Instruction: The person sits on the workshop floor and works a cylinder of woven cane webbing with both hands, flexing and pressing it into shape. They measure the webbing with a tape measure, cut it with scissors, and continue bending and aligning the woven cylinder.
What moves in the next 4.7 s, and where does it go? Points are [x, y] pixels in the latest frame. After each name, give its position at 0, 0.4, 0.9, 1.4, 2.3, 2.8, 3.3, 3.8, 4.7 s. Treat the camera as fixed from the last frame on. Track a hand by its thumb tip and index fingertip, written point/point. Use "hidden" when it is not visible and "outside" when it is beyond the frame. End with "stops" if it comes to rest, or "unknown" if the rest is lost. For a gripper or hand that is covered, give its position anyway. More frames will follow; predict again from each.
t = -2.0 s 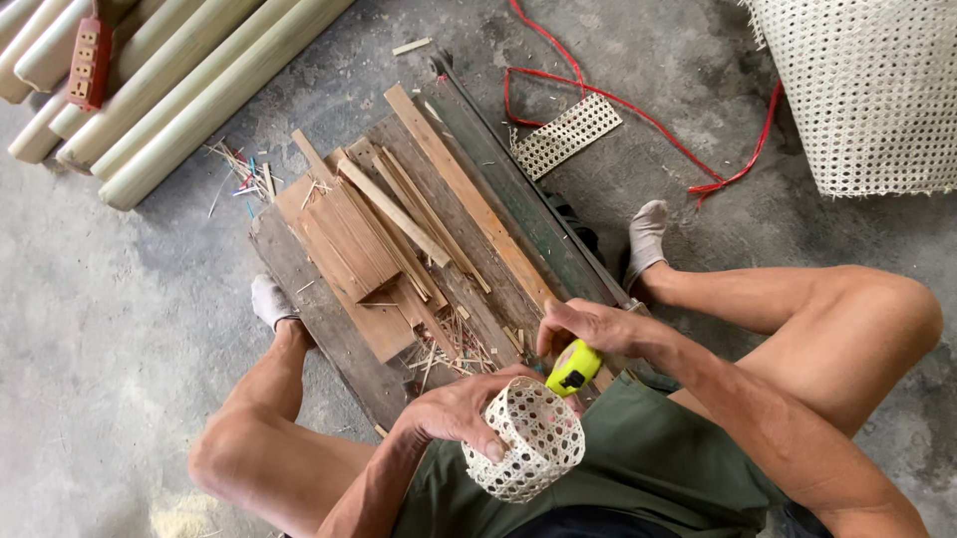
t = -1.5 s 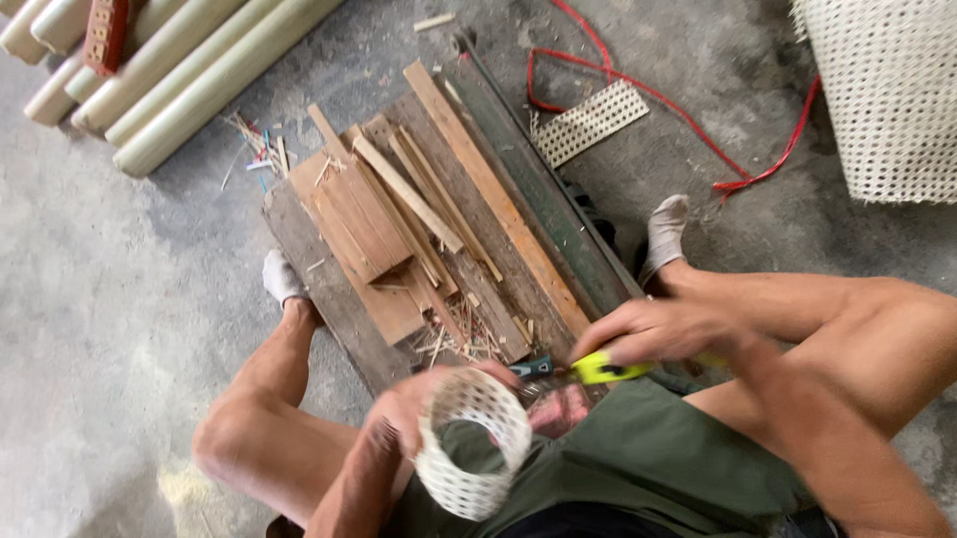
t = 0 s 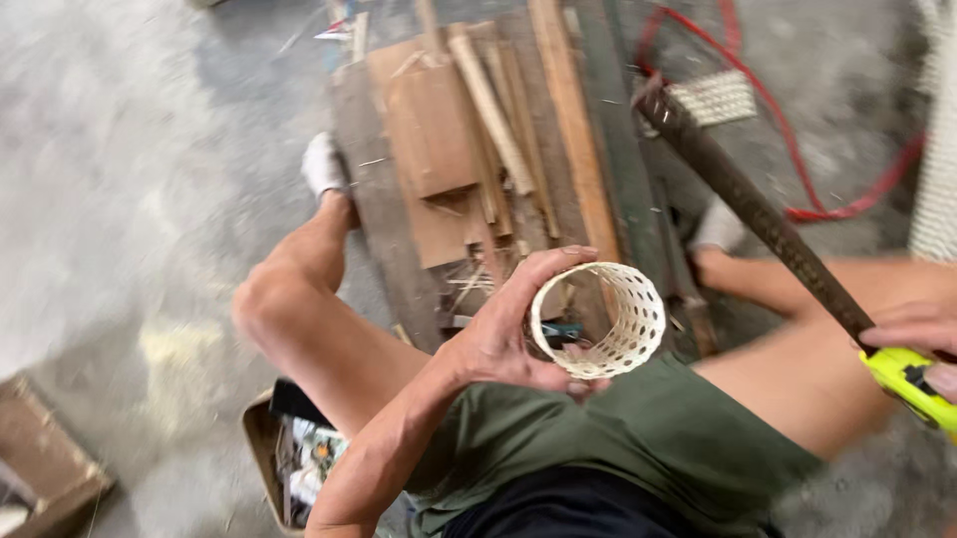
woven cane webbing cylinder: [598, 320] [658, 328] [623, 324] [622, 317] [611, 321] [606, 318] [609, 316] [610, 314] [624, 320]
neon yellow tape measure: [912, 383] [872, 454] [902, 432] [912, 365] [898, 390] [892, 389] [893, 393] [893, 390] [849, 468]
left hand: [580, 387]/[579, 255] [633, 382]/[655, 273] [611, 382]/[614, 265] [608, 377]/[611, 259] [590, 383]/[598, 271] [589, 379]/[596, 269] [592, 379]/[597, 268] [591, 376]/[596, 266] [603, 384]/[607, 270]
right hand: [927, 350]/[878, 321] [892, 461]/[848, 415] [904, 428]/[850, 399] [899, 365]/[847, 346] [890, 387]/[843, 365] [889, 388]/[843, 365] [891, 390]/[842, 367] [893, 390]/[841, 368] [874, 466]/[831, 424]

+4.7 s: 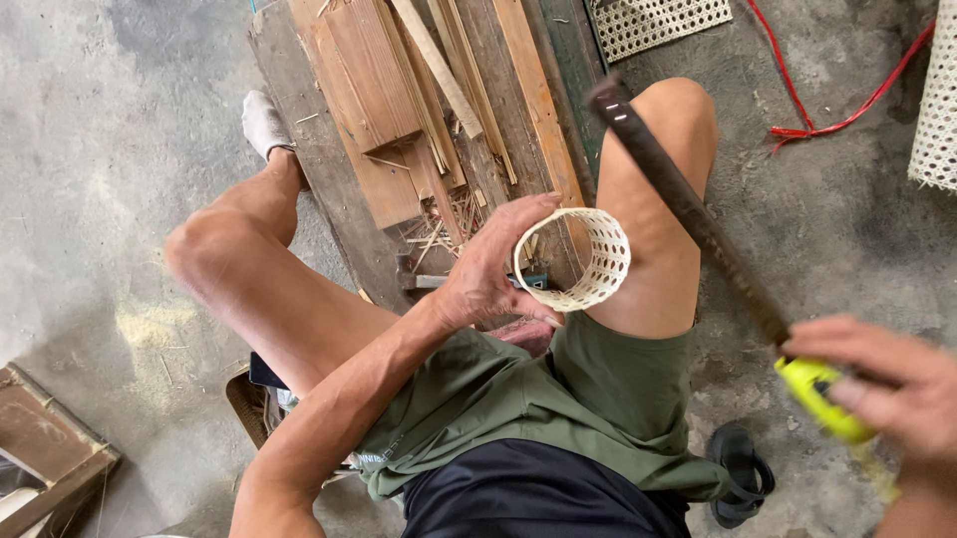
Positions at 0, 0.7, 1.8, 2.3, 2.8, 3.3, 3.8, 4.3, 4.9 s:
woven cane webbing cylinder: [573, 260] [504, 188] [486, 179] [483, 178] [483, 174] [482, 170] [482, 165] [482, 163] [490, 161]
neon yellow tape measure: [825, 398] [624, 465] [681, 454] [684, 456] [705, 462] [710, 456] [720, 456] [730, 446] [730, 377]
left hand: [554, 331]/[549, 206] [546, 236]/[429, 139] [534, 246]/[403, 130] [534, 247]/[399, 124] [539, 246]/[396, 124] [536, 238]/[395, 116] [539, 235]/[398, 112] [539, 229]/[393, 113] [535, 233]/[410, 108]
right hand: [852, 394]/[809, 354] [641, 462]/[626, 421] [699, 455]/[681, 407] [696, 456]/[681, 410] [725, 465]/[700, 416] [735, 460]/[709, 415] [735, 460]/[725, 412] [733, 444]/[733, 399] [776, 354]/[760, 306]

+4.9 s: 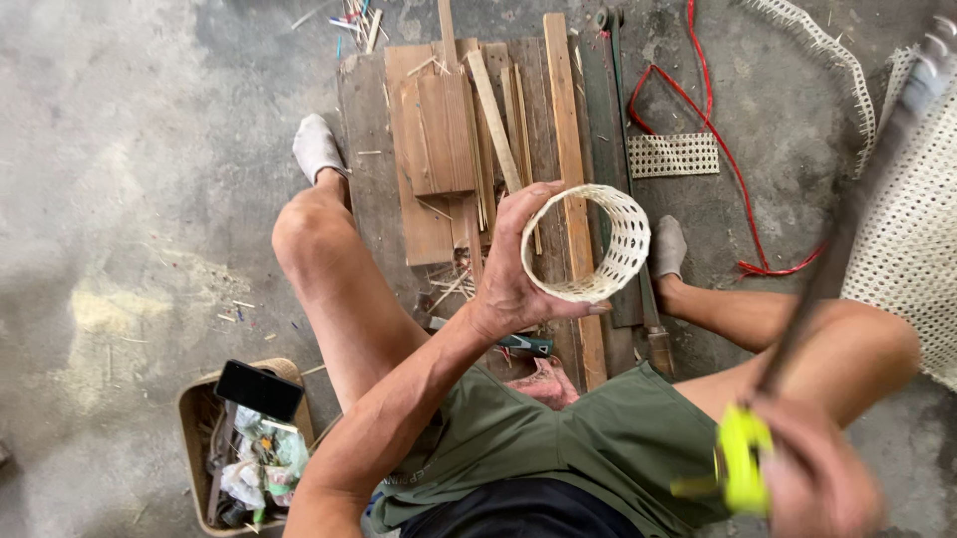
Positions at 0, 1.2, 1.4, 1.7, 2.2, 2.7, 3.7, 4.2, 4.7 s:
woven cane webbing cylinder: [586, 244] [548, 215] [557, 227] [552, 224] [524, 195] [557, 205] [611, 193] [596, 199] [582, 207]
neon yellow tape measure: [743, 459] hidden hidden hidden hidden [511, 306] stops
left hand: [601, 308]/[541, 189] [567, 263]/[517, 173] [580, 290]/[515, 182] [579, 285]/[512, 180] [502, 200]/[506, 162] [572, 263]/[528, 163] [569, 253]/[571, 234] [561, 238]/[575, 219] [547, 215]/[557, 226]
right hand: [767, 449]/[756, 406] [467, 293]/[489, 250] [464, 304]/[478, 265] [463, 314]/[465, 285] [470, 293]/[484, 264] [662, 197]/[664, 184] [646, 224]/[650, 225] [633, 224]/[641, 228] [621, 210]/[614, 212]

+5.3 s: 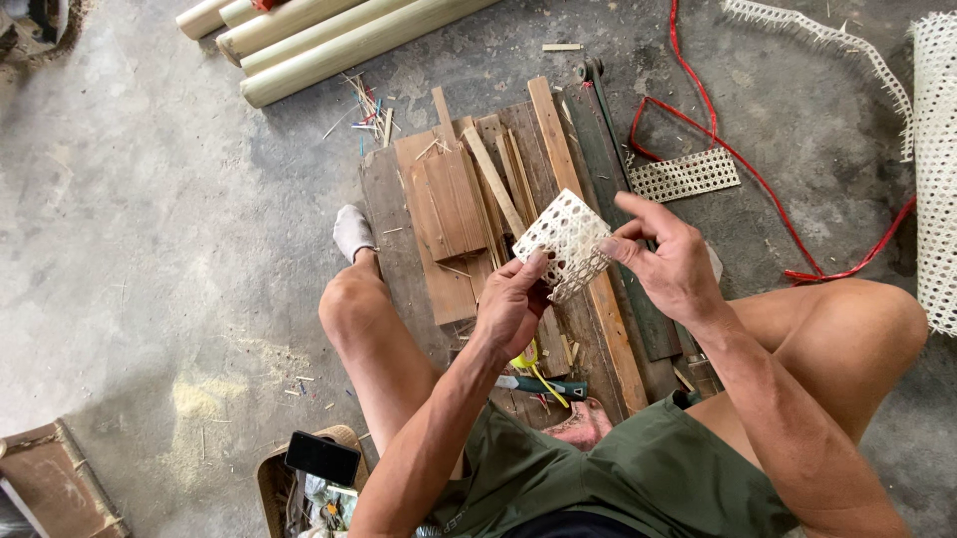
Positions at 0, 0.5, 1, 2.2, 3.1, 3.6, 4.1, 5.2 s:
woven cane webbing cylinder: [565, 247] [568, 246] [576, 250] [572, 240] [586, 228] [554, 256] [584, 236] [583, 250]
left hand: [537, 253]/[552, 251] [545, 261]/[561, 255] [556, 271]/[568, 265] [561, 277]/[566, 257] [555, 271]/[558, 249] [480, 229]/[543, 225] [482, 229]/[534, 225] [547, 255]/[553, 268]
right hand: [604, 246]/[620, 204] [603, 236]/[610, 222] [607, 233]/[617, 229] [607, 248]/[606, 250] [583, 277]/[601, 272] [563, 310]/[561, 296] [590, 273]/[604, 281] [608, 241]/[605, 254]

